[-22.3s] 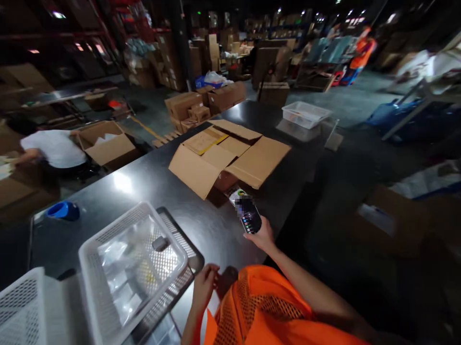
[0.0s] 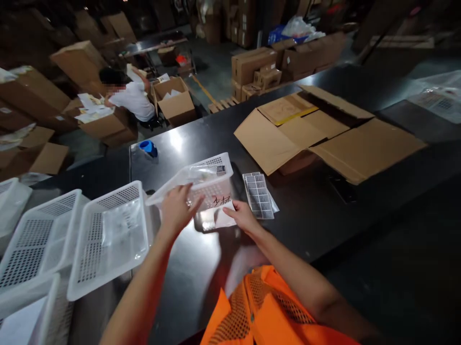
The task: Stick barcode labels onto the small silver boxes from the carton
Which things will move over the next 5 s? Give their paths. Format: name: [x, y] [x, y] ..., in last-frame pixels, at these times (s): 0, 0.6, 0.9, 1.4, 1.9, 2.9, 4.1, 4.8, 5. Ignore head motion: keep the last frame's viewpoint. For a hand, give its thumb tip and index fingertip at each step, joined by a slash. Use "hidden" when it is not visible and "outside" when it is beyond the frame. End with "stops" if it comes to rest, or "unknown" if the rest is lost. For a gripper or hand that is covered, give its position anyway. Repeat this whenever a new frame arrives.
white plastic basket with small items: [193, 186] [200, 206] [198, 210] [202, 211] [195, 214] [192, 213] hidden [196, 204] [187, 194]
pink paper note with handwriting: [223, 211] [238, 238] [239, 240] [244, 247] [238, 252] [230, 235] [228, 229] [231, 228] [239, 268]
left hand: [194, 193]/[188, 185] [217, 216]/[206, 222] [213, 231]/[207, 234] [220, 241]/[216, 242] [222, 241]/[223, 232] [215, 220]/[213, 222] unknown
right hand: [221, 210]/[223, 210] [242, 225]/[241, 213] [245, 223]/[243, 221] [246, 232]/[247, 230] [238, 239]/[241, 239] [230, 240]/[232, 226] [226, 231]/[231, 236] [229, 229]/[234, 235] [237, 263]/[250, 269]

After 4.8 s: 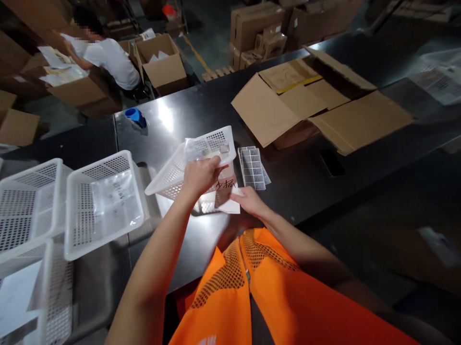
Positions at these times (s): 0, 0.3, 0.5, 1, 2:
white plastic basket with small items: [193, 167] [183, 158] [168, 161] [164, 163] [176, 190]
pink paper note with handwriting: [227, 194] [233, 227] [239, 216] [226, 223] [197, 241]
left hand: [223, 165]/[214, 167] [209, 164]/[202, 167] [188, 158]/[184, 164] [183, 169]/[179, 175] [186, 261]/[185, 262]
right hand: [225, 194]/[229, 200] [232, 223]/[244, 227] [238, 218]/[240, 224] unknown

